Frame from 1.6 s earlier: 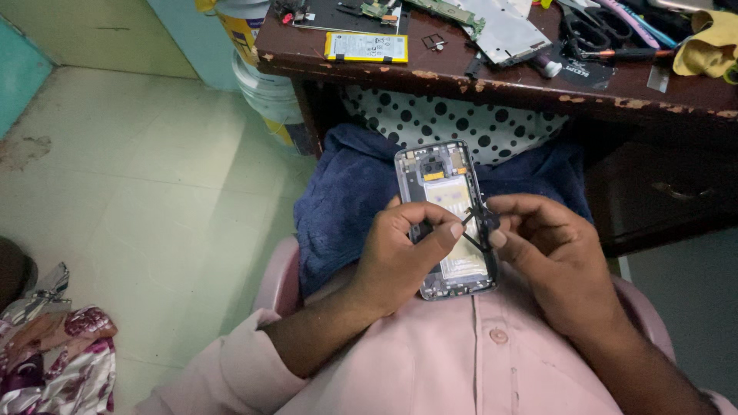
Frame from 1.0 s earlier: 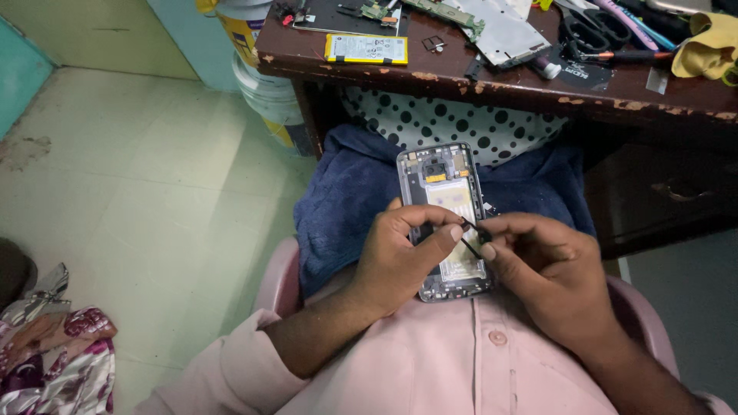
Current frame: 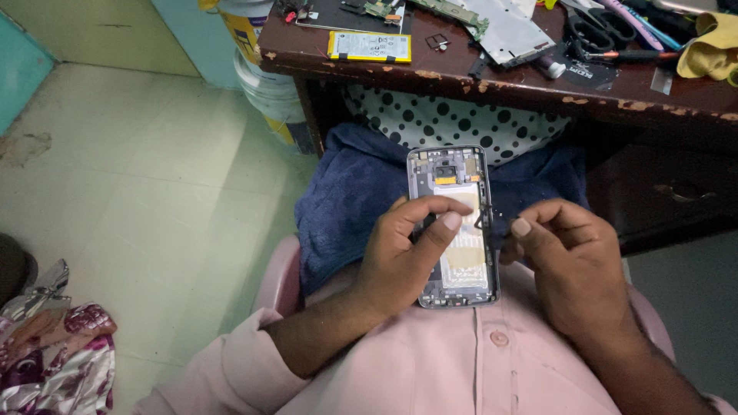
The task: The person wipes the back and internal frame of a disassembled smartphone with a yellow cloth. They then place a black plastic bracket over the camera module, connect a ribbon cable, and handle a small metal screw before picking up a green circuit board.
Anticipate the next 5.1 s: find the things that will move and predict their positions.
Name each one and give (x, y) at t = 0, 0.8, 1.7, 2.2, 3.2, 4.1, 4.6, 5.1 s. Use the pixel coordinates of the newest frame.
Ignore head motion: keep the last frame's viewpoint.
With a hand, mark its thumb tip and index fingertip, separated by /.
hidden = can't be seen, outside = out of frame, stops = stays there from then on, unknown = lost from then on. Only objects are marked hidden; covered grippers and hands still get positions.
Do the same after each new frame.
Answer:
black plastic camera bracket: (494, 224) (478, 223) (503, 220) (471, 184) (461, 185) (459, 186) (452, 186) (452, 185)
left hand: (453, 219)/(467, 217) (457, 219)/(455, 221) (444, 213)/(431, 155) (440, 210)/(428, 146) (432, 203)/(421, 153) (442, 213)/(422, 152) (442, 216)/(424, 151) (431, 211)/(423, 150)
right hand: (520, 227)/(513, 234) (495, 245)/(501, 228) (521, 237)/(524, 230) (503, 210)/(504, 195) (489, 207)/(495, 200) (481, 211)/(486, 199) (470, 210)/(477, 204) (472, 214)/(477, 201)

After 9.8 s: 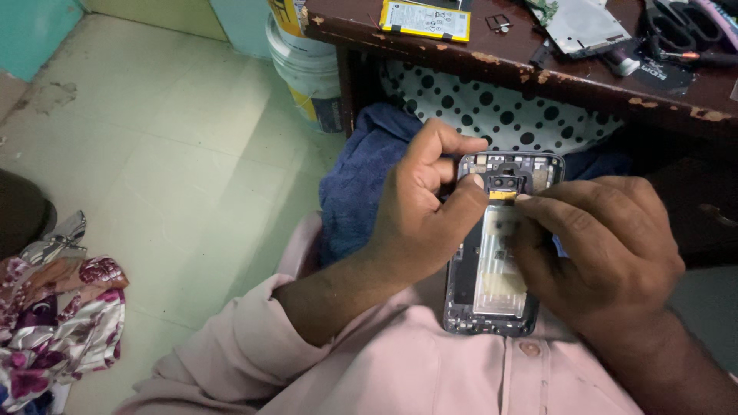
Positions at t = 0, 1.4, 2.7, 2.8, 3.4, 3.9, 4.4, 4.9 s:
black plastic camera bracket: (506, 183) (509, 183) (513, 182) (510, 182) (509, 181) (512, 183) (521, 186) (524, 191)
left hand: (479, 183)/(479, 152) (489, 199)/(479, 150) (490, 200)/(483, 149) (484, 183)/(482, 147) (480, 174)/(481, 148) (484, 176)/(484, 151) (497, 203)/(492, 153) (502, 213)/(498, 151)
right hand: (515, 215)/(528, 202) (527, 219)/(532, 201) (559, 201)/(555, 176) (555, 209)/(547, 175) (528, 209)/(545, 176) (536, 206)/(550, 175) (551, 207)/(579, 149) (554, 187)/(562, 159)

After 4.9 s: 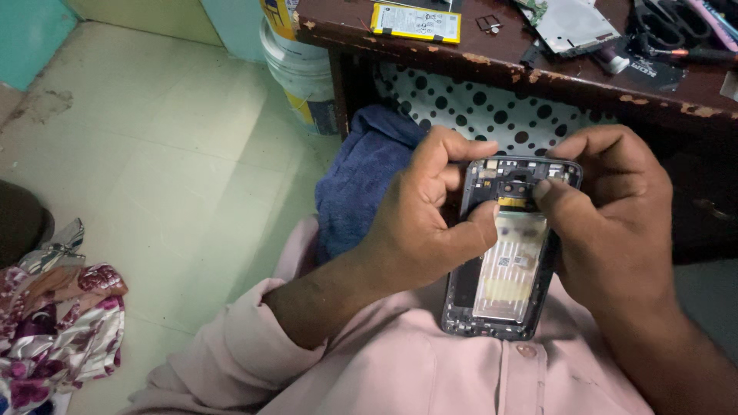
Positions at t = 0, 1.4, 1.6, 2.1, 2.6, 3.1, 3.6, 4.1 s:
left hand: (495, 213)/(490, 151) (490, 193)/(491, 162) (494, 194)/(491, 168) (498, 209)/(503, 161) (505, 221)/(512, 157) (492, 181)/(475, 158) (496, 188)/(489, 159) (507, 211)/(497, 154)
right hand: (546, 186)/(554, 159) (534, 183)/(559, 166) (536, 183)/(560, 170) (529, 190)/(536, 154) (534, 187)/(548, 165) (551, 174)/(527, 162) (538, 182)/(528, 162) (550, 221)/(546, 164)

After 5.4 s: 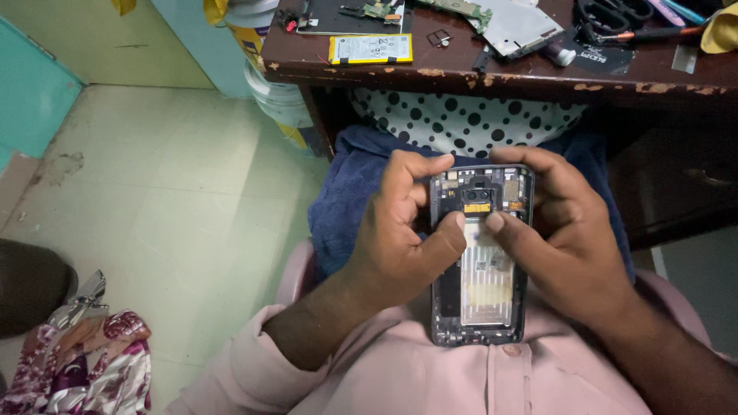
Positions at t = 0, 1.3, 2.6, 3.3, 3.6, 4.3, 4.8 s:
disassembled smartphone frame: (480, 254) (468, 245) (466, 245) (470, 231) (467, 235) (460, 220) (452, 202)
black plastic camera bracket: (479, 198) (459, 184) (456, 184) (456, 173) (453, 177) (447, 162) (437, 147)
left hand: (459, 224)/(443, 167) (411, 199)/(425, 161) (417, 190)/(425, 157) (419, 195)/(421, 148) (437, 197)/(422, 155) (441, 201)/(431, 156) (445, 222)/(443, 170)
right hand: (494, 223)/(495, 160) (513, 197)/(507, 161) (506, 276)/(504, 176) (505, 259)/(512, 182) (501, 262)/(504, 182) (501, 256)/(508, 180) (502, 96)/(499, 84)

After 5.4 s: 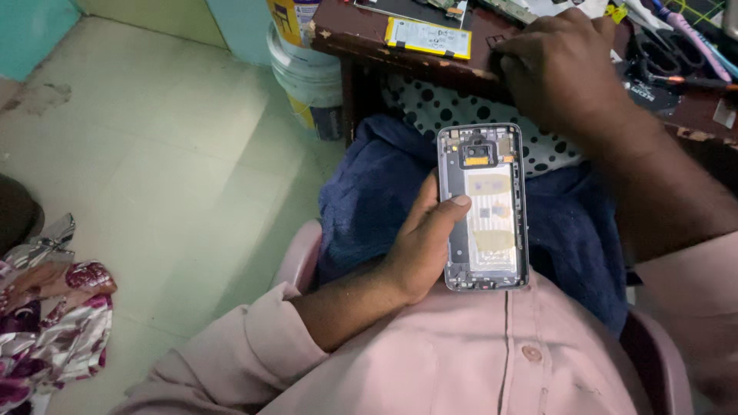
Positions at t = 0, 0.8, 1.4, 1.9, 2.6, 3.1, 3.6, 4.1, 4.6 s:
disassembled smartphone frame: (483, 207) (483, 214) (487, 221) (505, 225) (515, 229) (513, 230) (514, 229) (512, 230) (510, 210)
black plastic camera bracket: (477, 152) (481, 158) (489, 167) (507, 170) (520, 177) (518, 176) (518, 176) (514, 177) (504, 158)
small metal part: hidden hidden (570, 146) (564, 251) (537, 257) (531, 262) (529, 263) (531, 262) (567, 265)
left hand: (463, 203)/(479, 172) (466, 207)/(483, 178) (474, 211)/(489, 181) (501, 234)/(509, 193) (521, 267)/(523, 251) (516, 273)/(516, 257) (514, 275)/(516, 259) (516, 273)/(520, 257) (496, 253)/(522, 214)
right hand: (514, 67)/(509, 58) (517, 24)/(517, 24) (584, 143)/(587, 137) (574, 260)/(570, 243) (550, 267)/(549, 246) (532, 275)/(532, 252) (531, 276)/(533, 260) (531, 273)/(530, 262) (569, 268)/(581, 270)

